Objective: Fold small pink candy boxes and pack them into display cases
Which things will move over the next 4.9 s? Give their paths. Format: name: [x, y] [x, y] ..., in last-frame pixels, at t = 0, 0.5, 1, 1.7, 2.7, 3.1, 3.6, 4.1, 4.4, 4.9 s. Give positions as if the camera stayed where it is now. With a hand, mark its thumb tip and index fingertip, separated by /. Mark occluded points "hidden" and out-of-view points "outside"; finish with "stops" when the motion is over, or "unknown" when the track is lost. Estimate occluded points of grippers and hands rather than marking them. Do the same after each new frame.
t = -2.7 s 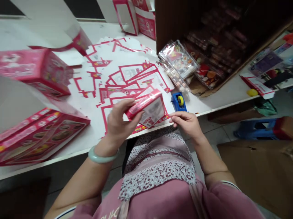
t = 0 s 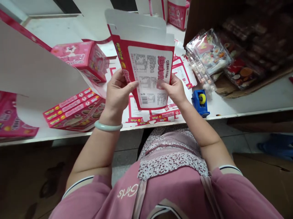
small pink candy box: [146, 67] [130, 68] [133, 76] [136, 84] [166, 105] [164, 109] [165, 112] [175, 101] [174, 100] [173, 107]
clear candy packet: [210, 54] [210, 54] [215, 34] [183, 90] hidden hidden hidden hidden hidden hidden
right hand: [158, 78]/[160, 77] [187, 67]/[187, 62] [227, 41]/[227, 33] [199, 87]/[200, 89] [184, 97]/[185, 87] [179, 105]/[178, 103] [180, 115]/[177, 109] [206, 109]/[205, 111] [205, 115]/[204, 118] [176, 98]/[177, 80]

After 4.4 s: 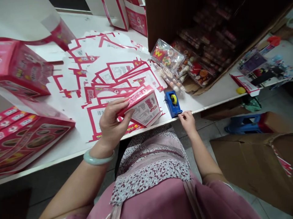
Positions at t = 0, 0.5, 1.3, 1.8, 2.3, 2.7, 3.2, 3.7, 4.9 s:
small pink candy box: [143, 106] [144, 112] [136, 114] [133, 120] [133, 120] [137, 108] [139, 107] [145, 113] outside
left hand: [134, 113]/[127, 104] [136, 113]/[146, 101] [123, 112]/[106, 96] [119, 128]/[114, 120] [120, 128]/[115, 123] [123, 112]/[111, 106] [133, 111]/[123, 102] [138, 114]/[146, 100] outside
right hand: [178, 115]/[179, 118] [143, 104]/[142, 86] [147, 91]/[148, 95] [143, 118]/[143, 113] [144, 120]/[140, 117] [182, 107]/[181, 106] [180, 114]/[180, 117] [144, 108]/[141, 96] [143, 112]/[137, 109]

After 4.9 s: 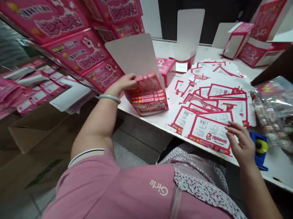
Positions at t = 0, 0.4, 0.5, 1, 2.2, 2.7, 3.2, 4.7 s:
small pink candy box: [146, 84] [153, 87] [146, 87] stops
small pink candy box: [211, 131] [211, 131] [210, 131] [219, 123] [189, 85] [210, 88] [204, 104] [220, 129]
clear candy packet: [275, 92] [275, 92] [275, 92] [275, 92] [279, 91] [266, 119] [243, 128] hidden
left hand: [138, 82]/[135, 82] [162, 84]/[159, 82] [176, 97]/[175, 90] [219, 124]/[222, 120] [198, 96]/[199, 79] [214, 105]/[227, 83] [209, 120]/[225, 107] [214, 125]/[214, 118]
right hand: [227, 134]/[225, 128] [232, 143]/[233, 135] [224, 145]/[230, 135] [241, 127]/[243, 124] outside outside [262, 131]/[261, 135] [234, 134]/[239, 131]

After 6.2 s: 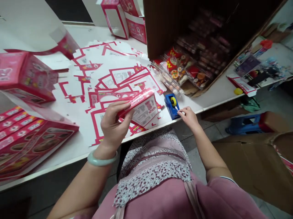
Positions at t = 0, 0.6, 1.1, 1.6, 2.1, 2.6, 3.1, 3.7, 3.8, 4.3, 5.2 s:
small pink candy box: [142, 109] [142, 110] [132, 113] [132, 108] [106, 125] [110, 128] [108, 128] [111, 118] [115, 114] [136, 106] [114, 117]
left hand: [135, 112]/[130, 104] [135, 113]/[131, 107] [127, 110]/[132, 99] unknown
right hand: [178, 112]/[178, 112] [174, 117]/[173, 119] [144, 104]/[147, 84] [146, 92]/[148, 92] [139, 106]/[138, 103] [140, 119]/[140, 113] [141, 113]/[139, 112] [176, 107]/[175, 103] [178, 108]/[178, 106] [180, 116]/[180, 118] [155, 111]/[153, 105]

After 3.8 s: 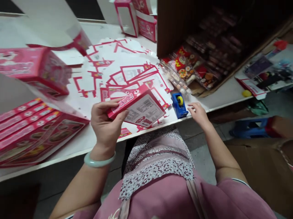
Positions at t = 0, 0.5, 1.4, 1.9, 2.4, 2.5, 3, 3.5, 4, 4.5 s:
small pink candy box: [139, 108] [155, 101] [130, 111] hidden outside outside stops
small pink candy box: hidden hidden hidden [132, 115] [146, 109] [148, 110] [146, 99] [132, 78] [119, 90] [110, 69]
left hand: [131, 110]/[119, 105] [141, 109]/[133, 100] [112, 114]/[110, 97] outside [2, 97]/[2, 100] [35, 89]/[35, 87] [140, 100]/[143, 92] [123, 91]/[113, 76] [113, 96]/[112, 89] [117, 97]/[105, 70]
right hand: [186, 107]/[185, 105] [186, 115]/[186, 118] [164, 109]/[163, 102] [111, 114]/[97, 109] [159, 102]/[157, 99] [159, 103]/[160, 96] [156, 89]/[158, 84] [140, 88]/[143, 85] [145, 88]/[143, 87] [190, 73]/[189, 62]

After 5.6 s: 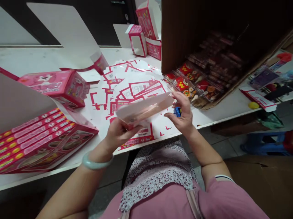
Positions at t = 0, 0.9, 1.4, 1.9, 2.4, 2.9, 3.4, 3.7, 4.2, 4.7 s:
small pink candy box: [146, 113] [139, 126] [135, 131] [153, 122] [151, 123] [153, 123] [152, 118] [140, 125] [138, 129] [141, 129]
right hand: [163, 113]/[166, 99] [155, 116]/[153, 116] [162, 125]/[160, 114] [188, 123]/[187, 124] [186, 130]/[186, 133] [154, 117]/[159, 98] [160, 103]/[163, 106] [153, 112]/[153, 112] [153, 121]/[153, 119] [160, 126]/[155, 120]

